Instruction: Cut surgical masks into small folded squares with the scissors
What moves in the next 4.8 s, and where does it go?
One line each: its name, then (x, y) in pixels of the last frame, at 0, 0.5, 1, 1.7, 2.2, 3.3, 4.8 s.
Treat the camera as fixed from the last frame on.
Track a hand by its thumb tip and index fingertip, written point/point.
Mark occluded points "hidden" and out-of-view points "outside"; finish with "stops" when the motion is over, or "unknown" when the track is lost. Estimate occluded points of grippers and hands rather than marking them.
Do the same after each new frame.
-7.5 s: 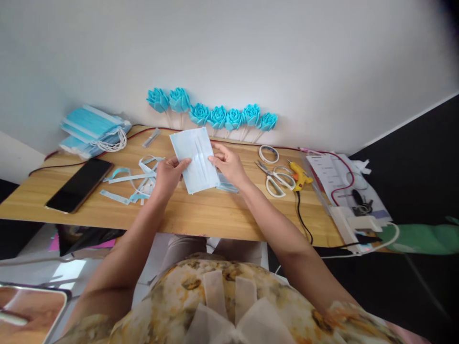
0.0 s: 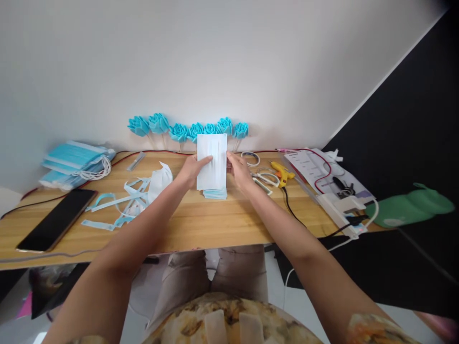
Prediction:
trimmed white and blue surgical mask: (212, 161) (211, 165) (210, 166) (211, 168) (212, 176) (213, 162) (220, 161)
left hand: (216, 157)/(211, 158) (208, 165)/(207, 165) (204, 162)/(204, 170) (204, 161)/(202, 173) (214, 173)/(210, 177) (194, 155)/(195, 160) (197, 155)/(202, 166)
right hand: (226, 152)/(221, 161) (217, 166)/(219, 174) (217, 166)/(222, 177) (220, 163)/(225, 175) (218, 166)/(223, 178) (231, 156)/(229, 159) (218, 168)/(218, 171)

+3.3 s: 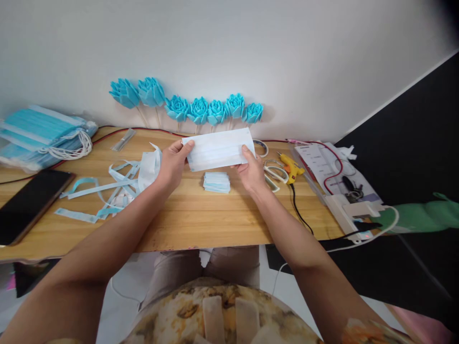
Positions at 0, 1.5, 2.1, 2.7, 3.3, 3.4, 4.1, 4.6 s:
trimmed white and blue surgical mask: (218, 150) (227, 150) (222, 138) (232, 141) (224, 148) (224, 157) (209, 157) (214, 170)
left hand: (196, 140)/(196, 145) (199, 140)/(204, 154) (209, 153)/(206, 156) (213, 155)/(209, 162) (202, 142)/(207, 149) (198, 139)/(207, 150) (194, 137)/(193, 148) (200, 140)/(202, 157)
right hand: (241, 144)/(236, 147) (223, 157)/(223, 161) (224, 156)/(223, 158) (221, 158)/(222, 155) (227, 154)/(223, 153) (233, 149)/(228, 149) (229, 152)/(229, 162) (232, 149)/(229, 155)

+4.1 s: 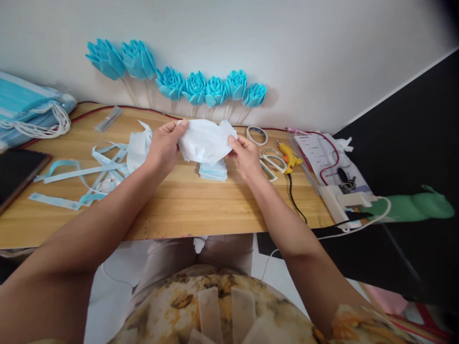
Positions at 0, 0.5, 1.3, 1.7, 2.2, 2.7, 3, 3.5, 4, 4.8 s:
trimmed white and blue surgical mask: (206, 141) (211, 156) (209, 167) (225, 146) (214, 143) (222, 135) (220, 133) (219, 132) (217, 131) (213, 130)
left hand: (190, 118)/(189, 131) (196, 120)/(198, 142) (212, 144)/(209, 150) (201, 138)/(196, 144) (191, 125)/(184, 130) unknown
right hand: (228, 136)/(227, 148) (231, 133)/(228, 140) (225, 139)/(224, 144) (255, 121)/(247, 134) (238, 130)/(246, 148) (250, 125)/(251, 145) (252, 125)/(253, 145) (252, 126)/(253, 146) (253, 125)/(248, 142) (245, 128)/(243, 147)

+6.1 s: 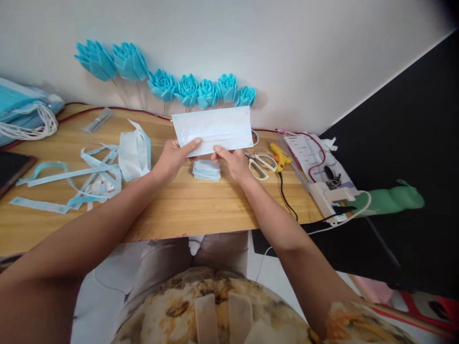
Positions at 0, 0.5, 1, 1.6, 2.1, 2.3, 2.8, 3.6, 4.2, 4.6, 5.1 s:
trimmed white and blue surgical mask: (213, 131) (213, 134) (215, 141) (219, 145) (209, 151) (205, 156) (203, 150) (206, 150) (207, 158) (206, 165) (222, 149)
left hand: (203, 139)/(196, 148) (203, 141)/(197, 137) (199, 137)/(195, 142) (206, 146)/(202, 150) (203, 143)/(209, 136) (209, 154)/(204, 146) (201, 140)/(196, 142) (201, 136)/(200, 148) (204, 144)/(201, 152) (204, 141)/(200, 153) (209, 159)/(199, 161)
right hand: (214, 144)/(215, 152) (216, 141)/(217, 150) (226, 133)/(226, 135) (221, 139)/(223, 138) (207, 148)/(212, 152) (204, 150)/(215, 159) (219, 136)/(216, 149) (217, 138)/(209, 146) (217, 137)/(211, 146) (216, 138)/(209, 149) (235, 127)/(231, 133)

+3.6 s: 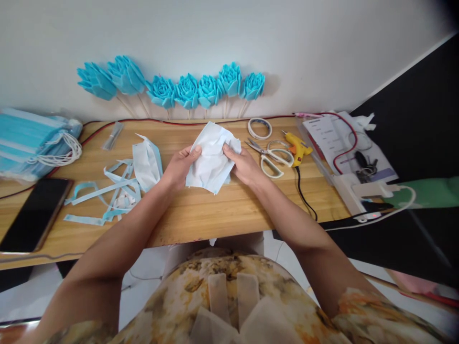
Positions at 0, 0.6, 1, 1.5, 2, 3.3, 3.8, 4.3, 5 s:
trimmed white and blue surgical mask: (212, 158) (215, 165) (214, 174) (229, 154) (208, 147) (213, 139) (208, 143) (201, 143) (201, 148)
left hand: (206, 146)/(206, 155) (210, 153)/(208, 159) (209, 152)/(207, 160) (217, 168)/(207, 168) (183, 135)/(179, 140) (189, 136)/(190, 148) (186, 134)/(187, 147) (153, 121)/(172, 124) (195, 140)/(191, 132)
right hand: (222, 145)/(216, 150) (222, 144)/(218, 151) (221, 147)/(215, 155) (241, 130)/(237, 134) unknown

